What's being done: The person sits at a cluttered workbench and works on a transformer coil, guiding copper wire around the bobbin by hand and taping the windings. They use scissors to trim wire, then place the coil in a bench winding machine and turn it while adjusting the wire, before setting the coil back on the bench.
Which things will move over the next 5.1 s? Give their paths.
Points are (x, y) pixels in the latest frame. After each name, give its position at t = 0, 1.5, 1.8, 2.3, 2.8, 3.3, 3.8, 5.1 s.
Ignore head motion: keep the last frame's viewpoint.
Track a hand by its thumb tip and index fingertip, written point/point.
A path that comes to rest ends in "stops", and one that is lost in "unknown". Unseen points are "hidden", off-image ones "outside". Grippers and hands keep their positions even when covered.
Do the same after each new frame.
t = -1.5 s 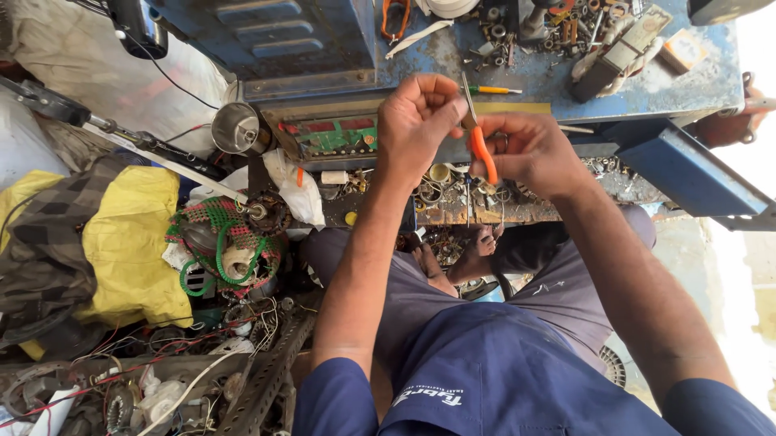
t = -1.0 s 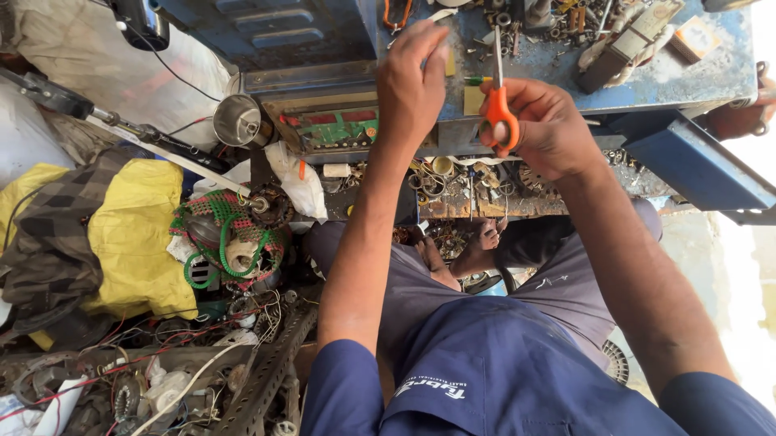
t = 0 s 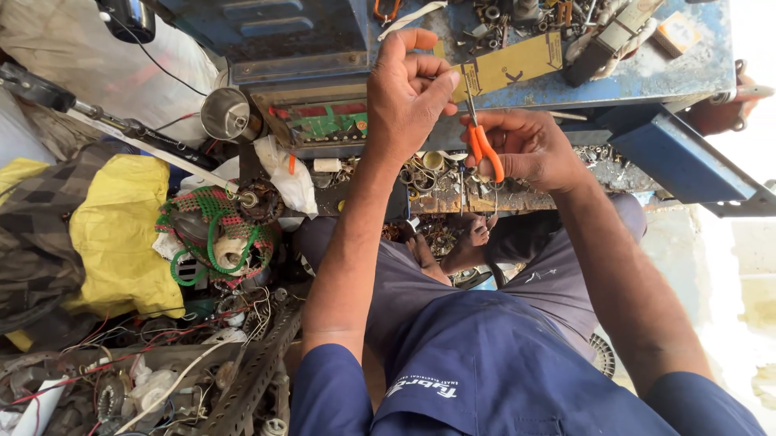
orange-handled scissors: (478, 133) (503, 140) (503, 144) (576, 146) hidden hidden hidden hidden
small folded yellow insulation piece: hidden (494, 86) (488, 92) (481, 100) (523, 129) (571, 163) (639, 147) (672, 48)
left hand: (449, 71)/(431, 40) (479, 87)/(474, 64) (478, 95)/(475, 68) (477, 101)/(481, 75) (504, 109)/(512, 100) (570, 166)/(585, 157) (620, 155)/(660, 130) (672, 47)/(701, 26)
right hand: (483, 169)/(465, 121) (508, 173)/(504, 121) (507, 175)/(500, 123) (580, 159)/(586, 114) (731, 25)/(740, 9) (581, 168)/(579, 143) (631, 157)/(638, 131) (631, 93)/(671, 40)

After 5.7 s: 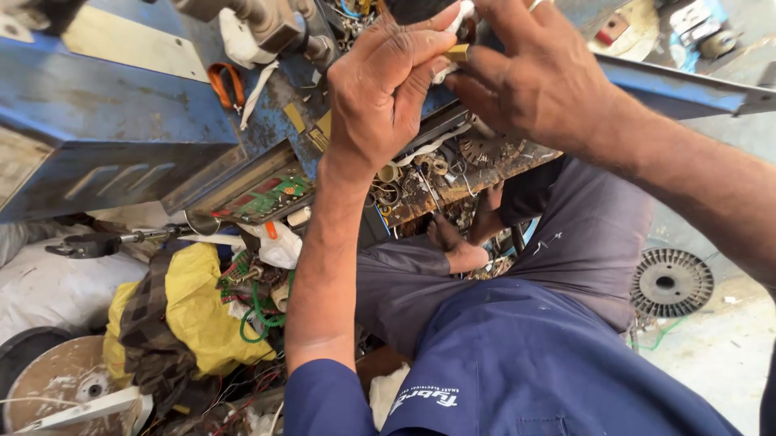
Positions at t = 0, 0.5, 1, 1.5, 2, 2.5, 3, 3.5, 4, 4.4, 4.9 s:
metal stator with white-taped coils: (453, 30) (453, 30) (453, 30) (453, 30) (447, 54) (427, 57) (427, 63) (417, 60) (415, 61) (417, 67) (406, 60)
small folded yellow insulation piece: (457, 52) (463, 100) (468, 140) hidden hidden hidden hidden hidden hidden hidden hidden
left hand: (443, 52)/(448, 34) (455, 194)/(448, 146) (450, 174)/(432, 124) (442, 109)/(410, 31) (459, 101)/(450, 23) (449, 93)/(423, 71) (456, 97)/(445, 50) (444, 95)/(427, 51) (433, 106)/(415, 62) (421, 97)/(413, 56) (444, 118)/(424, 73)
right hand: (462, 89)/(461, 48) (465, 187)/(464, 152) (484, 142)/(488, 127) (502, 100)/(470, 35) (505, 96)/(493, 53) (514, 91)/(483, 32) (514, 95)/(479, 46) (493, 120)/(458, 40) (534, 94)/(513, 60) (552, 33)/(536, 17) (512, 80)/(489, 59)

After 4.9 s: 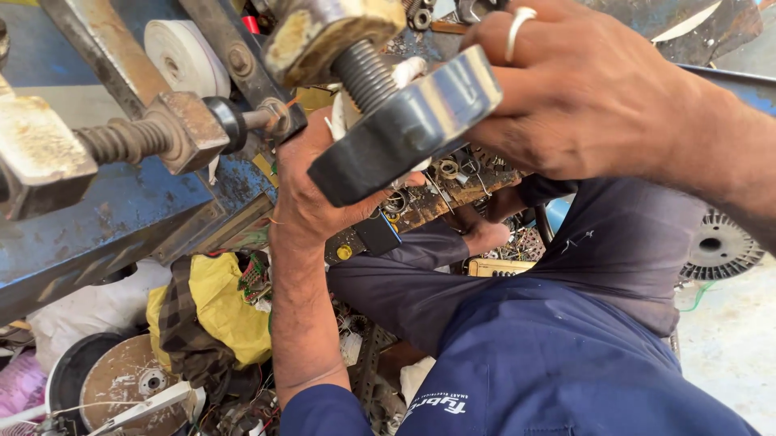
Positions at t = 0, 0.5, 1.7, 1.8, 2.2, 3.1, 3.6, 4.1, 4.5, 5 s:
metal stator with white-taped coils: (370, 109) (374, 104) (366, 119) (368, 119) (376, 144) (392, 147) (395, 145) (386, 146) (383, 142) (374, 134)
left hand: (424, 176)/(392, 129) (425, 169)/(365, 140) (413, 170)/(373, 134) (413, 172)/(376, 137) (414, 172)/(376, 126) (421, 172)/(385, 123) (428, 175)/(397, 122) (425, 175)/(390, 129) (421, 180)/(391, 137) (414, 187)/(381, 140)
right hand: (503, 137)/(470, 114) (478, 143)/(443, 127) (548, 101)/(511, 74) (542, 104)/(514, 77) (513, 103)/(515, 85) (446, 107)/(425, 95) (442, 97)/(434, 72) (436, 105)/(436, 65) (498, 106)/(484, 68) (516, 133)/(501, 120)

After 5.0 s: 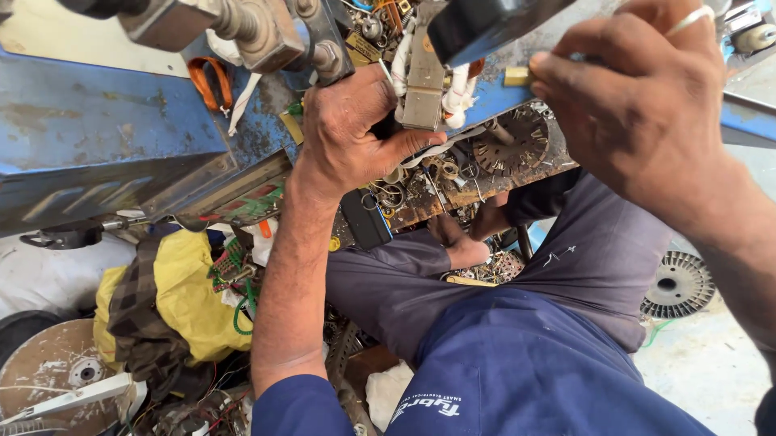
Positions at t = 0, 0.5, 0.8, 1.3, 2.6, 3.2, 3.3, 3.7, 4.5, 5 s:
metal stator with white-taped coils: (430, 70) (431, 83) (437, 88) (433, 82) (427, 71) (419, 54) (418, 53) (414, 59) (416, 63) (525, 204)
small folded yellow insulation piece: (518, 76) (523, 99) (529, 115) hidden hidden hidden hidden hidden hidden hidden
left hand: (448, 139)/(424, 89) (451, 135)/(429, 88) (455, 145)/(434, 89) (451, 144)/(425, 95) (444, 128)/(423, 95) (437, 118)/(417, 97) (434, 117)/(411, 101) (423, 127)/(406, 103) (439, 116)/outside (522, 286)/(521, 222)
right hand: (552, 91)/(545, 72) (577, 94)/(552, 91) (561, 110)/(543, 100) (516, 101)/(485, 83) (488, 87)/(468, 61) (477, 74)/(463, 64) (472, 71)/(454, 60) (490, 128)/(495, 124) (511, 88)/(521, 28) (521, 152)/(502, 108)

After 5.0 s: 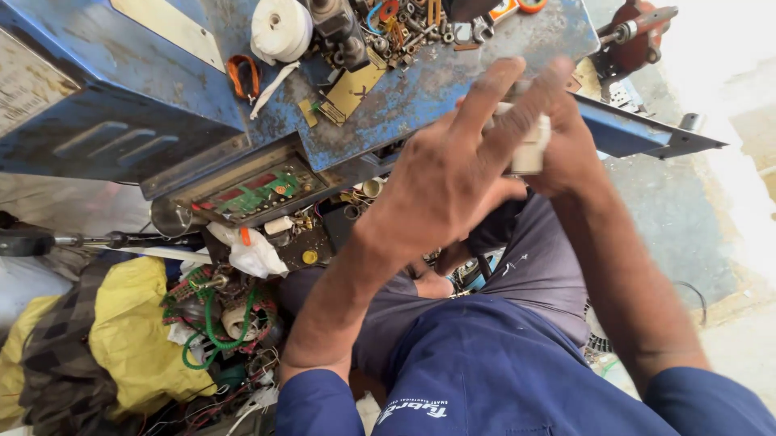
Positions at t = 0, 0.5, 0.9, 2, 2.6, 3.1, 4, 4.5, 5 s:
metal stator with white-taped coils: (519, 137) (515, 209) (502, 217) (506, 231) (526, 219) (549, 207) (561, 204) (535, 211) (538, 206)
small folded yellow insulation piece: hidden hidden hidden hidden hidden hidden (508, 223) (485, 205) (468, 192)
left hand: (523, 192)/(539, 78) (477, 208)/(470, 175) (462, 205)/(463, 186) (478, 287)/(459, 245) (511, 372)/(536, 344) (511, 310)/(494, 299) (489, 232)/(504, 211) (505, 214)/(516, 189) (446, 206)/(457, 200)
right hand: (508, 117)/(490, 93) (507, 194)/(482, 149) (500, 192)/(485, 163) (499, 211)/(470, 194) (528, 194)/(492, 181) (561, 189)/(519, 169) (553, 198)/(518, 169) (528, 201)/(505, 173) (546, 190)/(512, 169)

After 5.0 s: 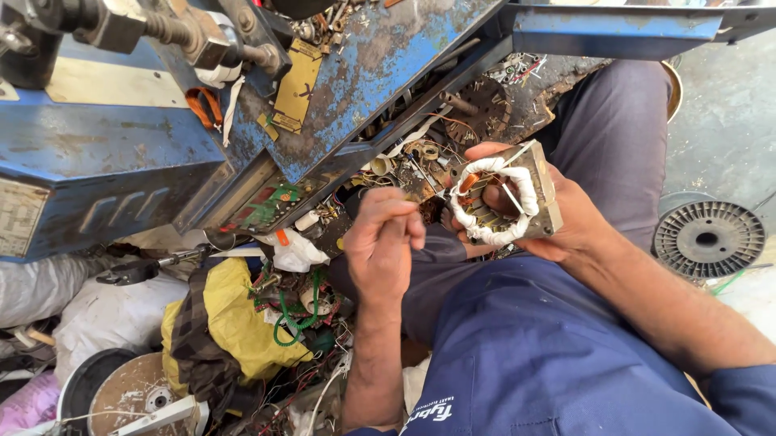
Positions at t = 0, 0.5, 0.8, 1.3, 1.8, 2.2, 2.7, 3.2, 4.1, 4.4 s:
metal stator with white-taped coils: (504, 196) (496, 200) (490, 193) (489, 207) (508, 208) (495, 214) (496, 207) (492, 205) (490, 201) (489, 196)
small folded yellow insulation piece: (423, 194) (446, 168) (437, 176) (432, 188) (405, 246) (455, 226) hidden hidden hidden hidden
left hand: (403, 212)/(410, 206) (459, 197)/(450, 178) (447, 194)/(440, 197) (449, 214)/(438, 205) (399, 257)/(394, 246) (441, 247)/(445, 222) (458, 240)/(456, 213) (458, 235)/(456, 208) (491, 252)/(459, 222) (489, 263)/(453, 220)
right hand: (508, 178)/(474, 153) (489, 191)/(480, 146) (496, 177)/(473, 157) (512, 165)/(474, 160) (497, 203)/(472, 168) (489, 199)/(469, 168) (491, 195)/(469, 165) (488, 195)/(465, 162) (481, 187)/(469, 158) (483, 183)/(466, 155)

